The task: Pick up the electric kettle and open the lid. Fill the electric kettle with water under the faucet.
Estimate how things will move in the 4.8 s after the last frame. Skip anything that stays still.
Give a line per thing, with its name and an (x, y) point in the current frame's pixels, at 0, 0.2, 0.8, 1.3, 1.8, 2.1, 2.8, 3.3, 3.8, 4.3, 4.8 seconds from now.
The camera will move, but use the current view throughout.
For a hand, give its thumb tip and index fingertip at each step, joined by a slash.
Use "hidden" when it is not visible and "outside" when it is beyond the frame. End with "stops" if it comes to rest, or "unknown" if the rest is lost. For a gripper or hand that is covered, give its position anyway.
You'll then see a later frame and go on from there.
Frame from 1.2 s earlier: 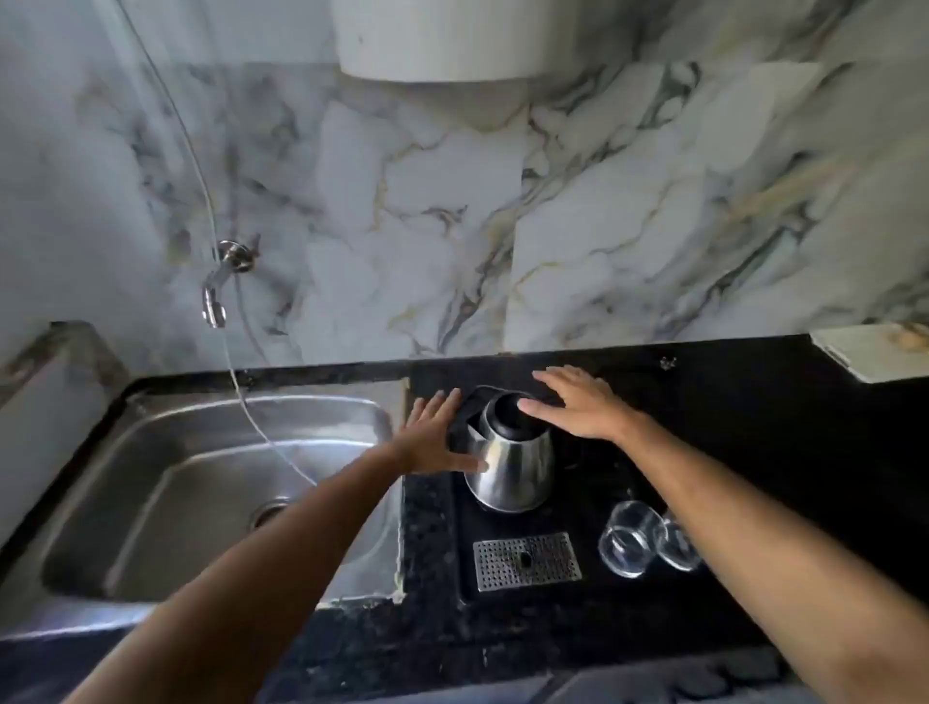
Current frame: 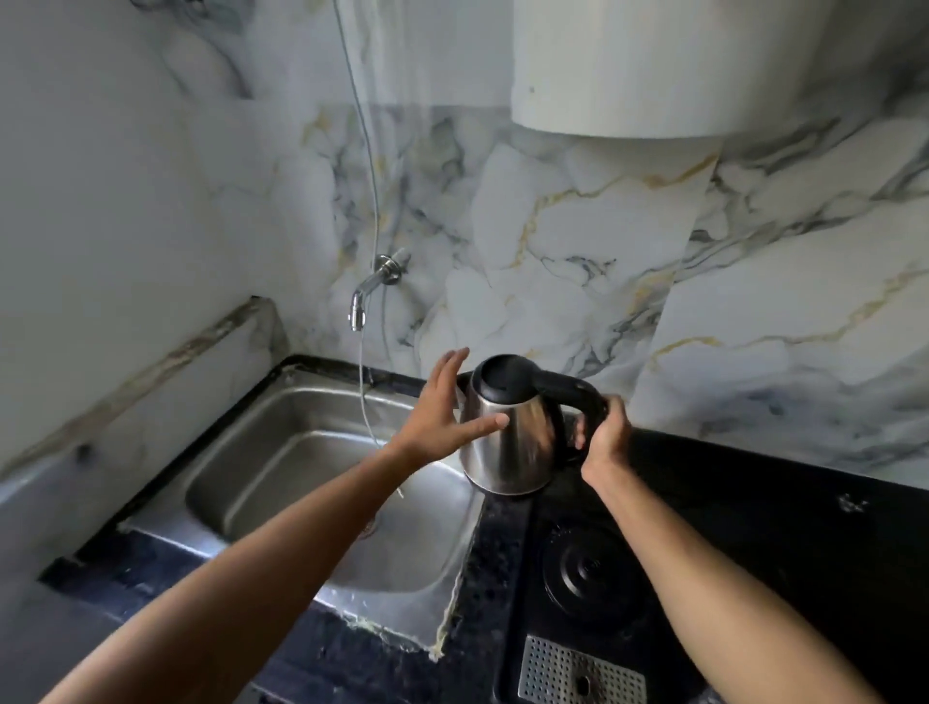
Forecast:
stainless steel electric kettle: (514, 428) (454, 406) (377, 403) (374, 393) (368, 389) stops
left hand: (505, 418)/(464, 351) (456, 384)/(430, 350) (406, 335)/(407, 294) (366, 315)/(351, 313) (342, 280)/(350, 308) (308, 259)/(351, 303) (312, 262)/(352, 303) (323, 269)/(350, 303) (338, 291)/(350, 306) (355, 317)/(354, 308) (364, 313)/(355, 309)
right hand: (599, 398)/(584, 420) (528, 374)/(514, 392) (436, 372)/(420, 380) (422, 374)/(412, 386) stops

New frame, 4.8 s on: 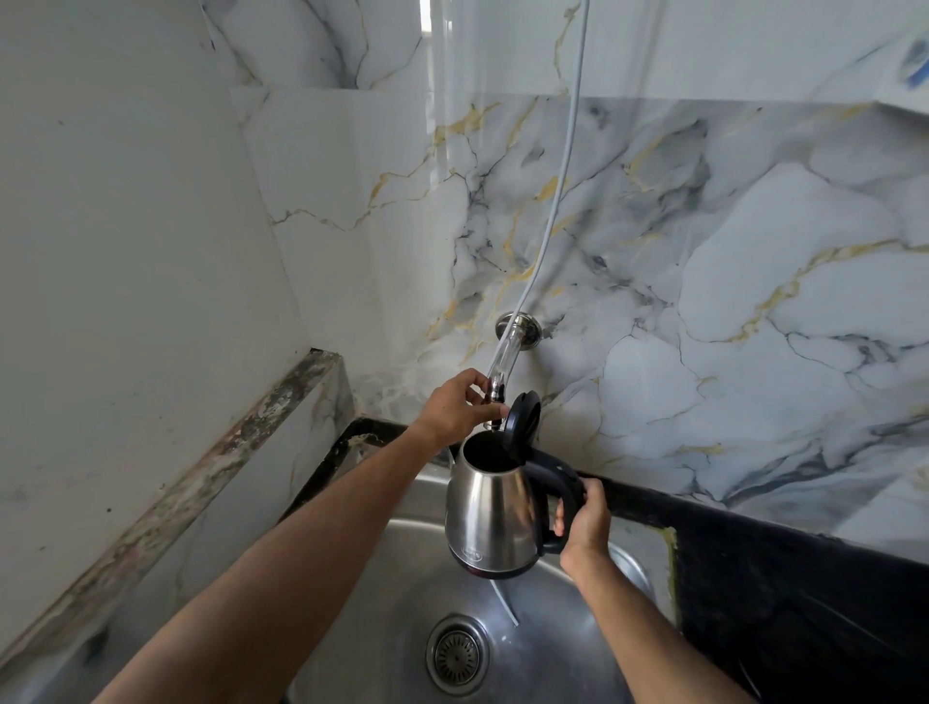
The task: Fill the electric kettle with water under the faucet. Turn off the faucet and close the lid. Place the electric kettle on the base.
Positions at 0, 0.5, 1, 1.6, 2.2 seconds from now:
stainless steel electric kettle: (498, 507) (541, 546) (658, 607) (892, 703) outside
left hand: (509, 407)/(491, 397) (546, 462)/(557, 438) (635, 515)/(654, 517) (785, 588)/(789, 583) outside
right hand: (575, 483)/(565, 507) (629, 517)/(618, 547) (758, 564)/(754, 610) outside outside

